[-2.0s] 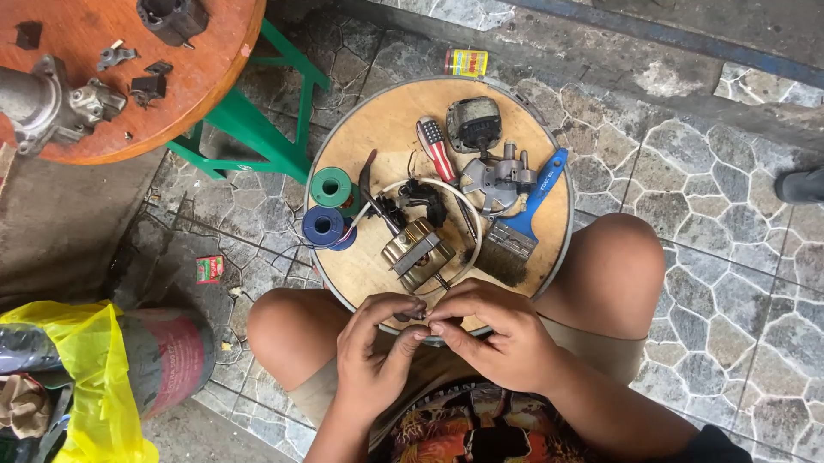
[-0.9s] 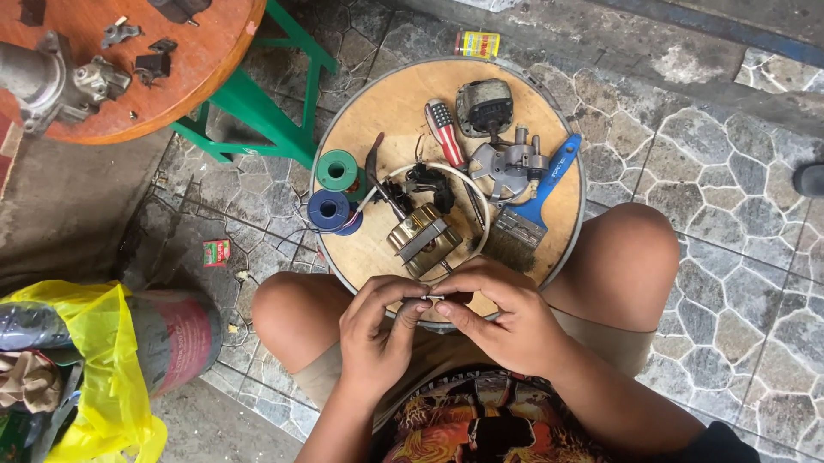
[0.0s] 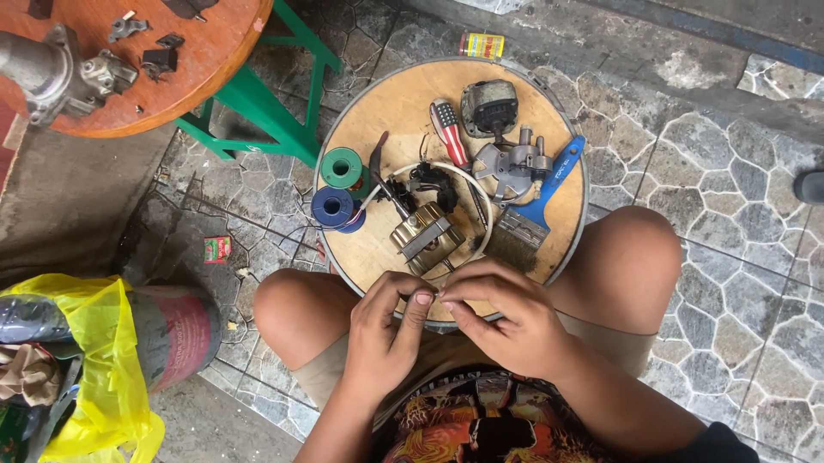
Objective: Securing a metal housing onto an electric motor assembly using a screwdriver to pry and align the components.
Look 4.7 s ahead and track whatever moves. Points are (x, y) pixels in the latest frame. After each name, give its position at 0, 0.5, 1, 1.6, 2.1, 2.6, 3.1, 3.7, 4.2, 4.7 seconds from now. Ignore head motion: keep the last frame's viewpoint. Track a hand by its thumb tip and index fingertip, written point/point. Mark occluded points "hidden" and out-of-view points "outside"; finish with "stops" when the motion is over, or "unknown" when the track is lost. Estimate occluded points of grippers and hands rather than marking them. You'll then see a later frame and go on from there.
small metal screw: (436, 295) (433, 297) (431, 295) (435, 292) (434, 293) (431, 300) (464, 230) (438, 207) (437, 210) (457, 223)
left hand: (425, 294)/(427, 296) (421, 291)/(423, 297) (417, 291)/(421, 295) (425, 298)/(422, 292) (422, 297)/(424, 293) (417, 291)/(422, 304) (398, 269)/(399, 257) (423, 273)/(427, 263) (419, 278)/(422, 264) (401, 264)/(404, 254)
right hand: (447, 306)/(444, 295) (449, 308)/(440, 302) (441, 309)/(436, 300) (447, 301)/(442, 283) (437, 318)/(440, 292) (446, 313)/(439, 309) (480, 235)/(473, 225) (446, 196)/(432, 199) (443, 198)/(428, 201) (472, 229)/(465, 219)

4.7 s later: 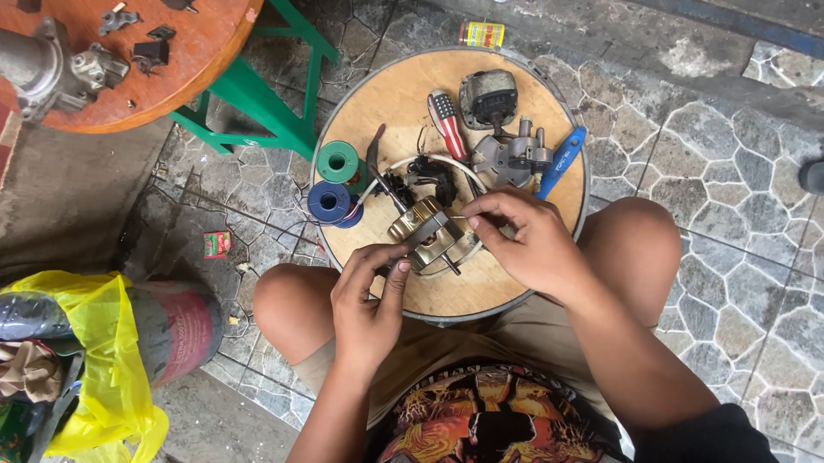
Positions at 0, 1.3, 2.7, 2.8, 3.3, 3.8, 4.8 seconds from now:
small metal screw: (457, 217) (448, 223) (442, 212) stops
left hand: (401, 259)/(404, 249) (429, 194)/(431, 189) (433, 205)/(429, 200) (435, 205)/(431, 200) (436, 202)/(432, 198) (435, 202)/(428, 199) (432, 203)/(425, 196)
right hand: (473, 223)/(466, 213) (461, 231)/(452, 224) (451, 224)/(445, 209) stops

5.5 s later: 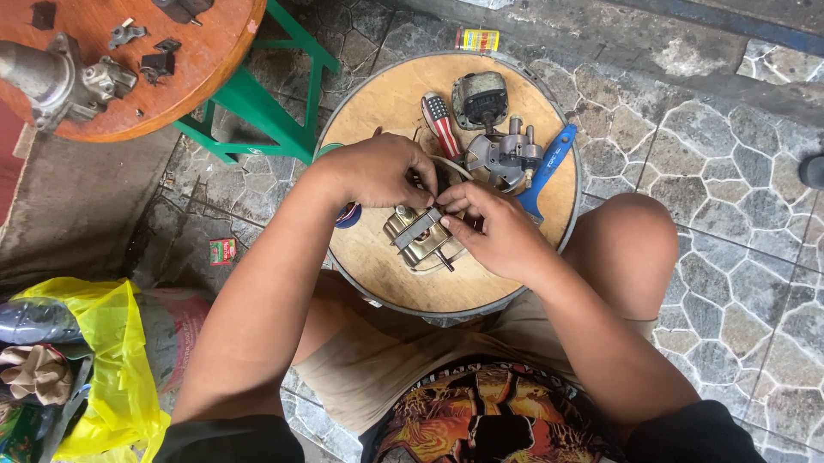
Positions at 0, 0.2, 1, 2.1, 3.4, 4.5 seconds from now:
brass-colored electric motor assembly: (418, 229) (418, 228) (418, 229) (418, 229) (422, 226) (405, 241)
left hand: (432, 201)/(433, 196) (431, 202)/(430, 196) (431, 198)/(428, 197) (431, 206)/(429, 198) (452, 255)/(422, 190) (424, 256)/(392, 228)
right hand: (449, 222)/(443, 203) (449, 223)/(443, 206) (447, 222)/(443, 204) (446, 222)/(442, 204) (448, 222)/(443, 195) (410, 186)/(407, 191)

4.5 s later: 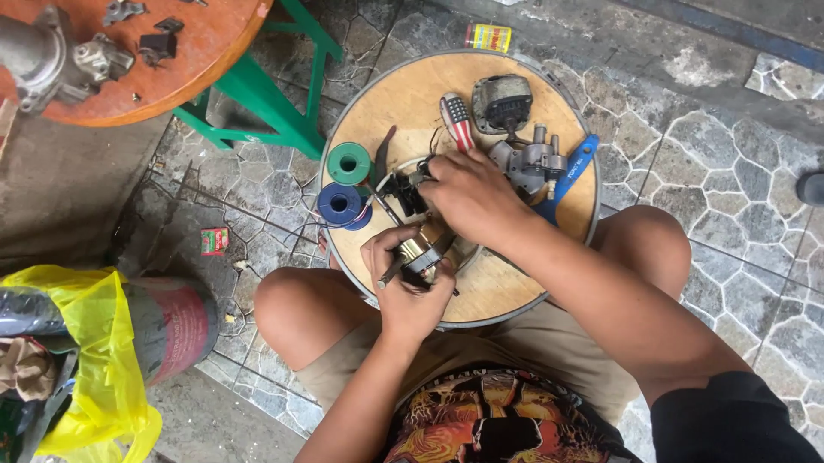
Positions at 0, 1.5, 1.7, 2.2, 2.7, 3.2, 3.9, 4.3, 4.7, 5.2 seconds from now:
brass-colored electric motor assembly: (425, 250) (454, 266) (454, 264) (452, 261) (452, 260) stops
left hand: (444, 267)/(412, 236) (468, 276)/(451, 248) (466, 275)/(448, 246) (465, 271)/(446, 245) stops
right hand: (429, 190)/(425, 195) (464, 235)/(456, 234) (474, 247)/(465, 244) (471, 246)/(460, 242) (466, 241)/(467, 244) (465, 243)/(464, 242) (467, 249)/(465, 235) (466, 241)/(469, 233) (466, 237)/(466, 230) (468, 233)/(471, 230)

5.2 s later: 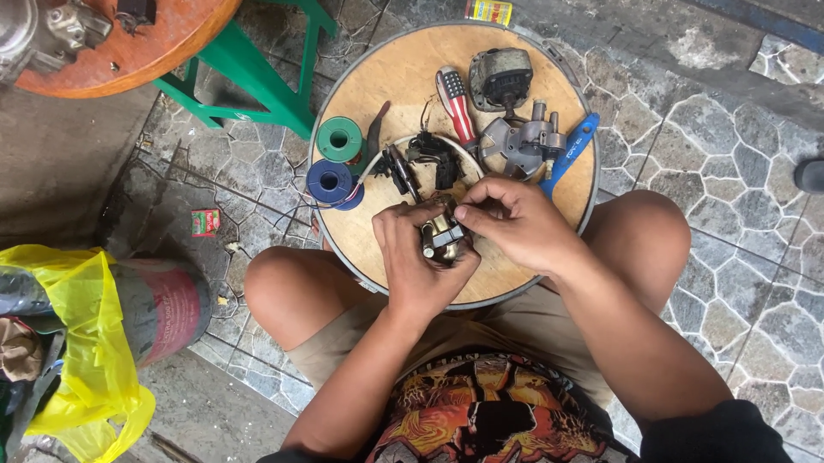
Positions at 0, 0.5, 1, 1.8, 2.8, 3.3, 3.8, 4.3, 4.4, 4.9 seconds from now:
brass-colored electric motor assembly: (445, 235) (442, 236) (442, 235) (439, 237) (445, 223) (436, 218) stops
screwdriver with American flag handle: (462, 127) (462, 127) (462, 127) (462, 127) (462, 127) (462, 127) (459, 131) (468, 108) (459, 106) (465, 68)
left hand: (456, 247)/(437, 217) (456, 246)/(436, 215) (454, 244)/(435, 216) (452, 244)/(431, 217) (460, 236)/(454, 200) (457, 227)/(446, 198) stops
right hand: (458, 212)/(461, 209) (451, 217)/(456, 209) (453, 216)/(454, 206) (452, 212)/(451, 196) (570, 164)/(580, 137) (489, 210)/(492, 198) (488, 206)/(481, 175) (507, 117)/(490, 111) (475, 96)/(479, 96) (471, 42)/(464, 45)

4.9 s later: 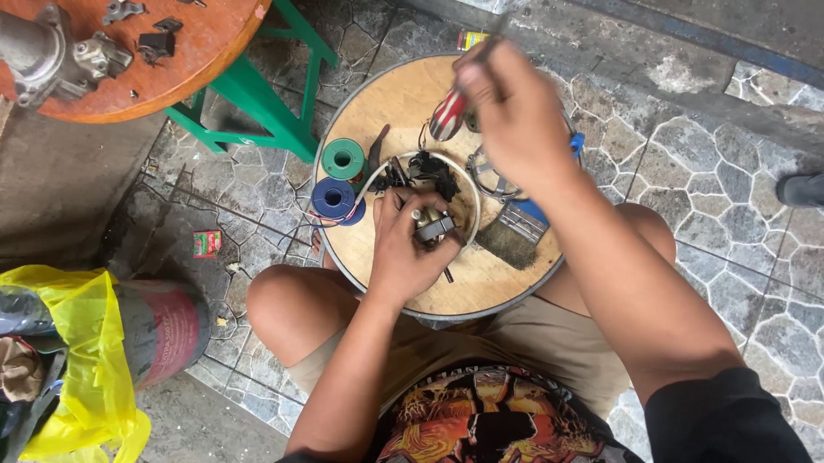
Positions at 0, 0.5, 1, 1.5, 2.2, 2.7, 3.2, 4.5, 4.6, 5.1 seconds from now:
brass-colored electric motor assembly: (434, 228) (436, 227) (428, 220) (422, 210) (426, 214) (429, 215) (432, 217) (419, 218) stops
screwdriver with American flag handle: (461, 93) (529, 199) (528, 225) (524, 263) (523, 266) (522, 273) (520, 277) (528, 246) (527, 237) (524, 240)
left hand: (451, 240)/(444, 208) (470, 256)/(444, 207) (459, 245)/(433, 193) (452, 225)/(422, 187) (459, 231)/(429, 189) (463, 230)/(432, 190) (464, 233)/(434, 192) (452, 223)/(414, 195) stops
right hand: (466, 70)/(460, 72) (543, 148)/(519, 167) (521, 271)/(526, 200) (527, 294)/(531, 256) (528, 296)/(530, 258) (524, 306)/(536, 274) (518, 307)/(533, 276) (543, 262)/(547, 237) (535, 261)/(538, 228) (531, 261)/(531, 233)

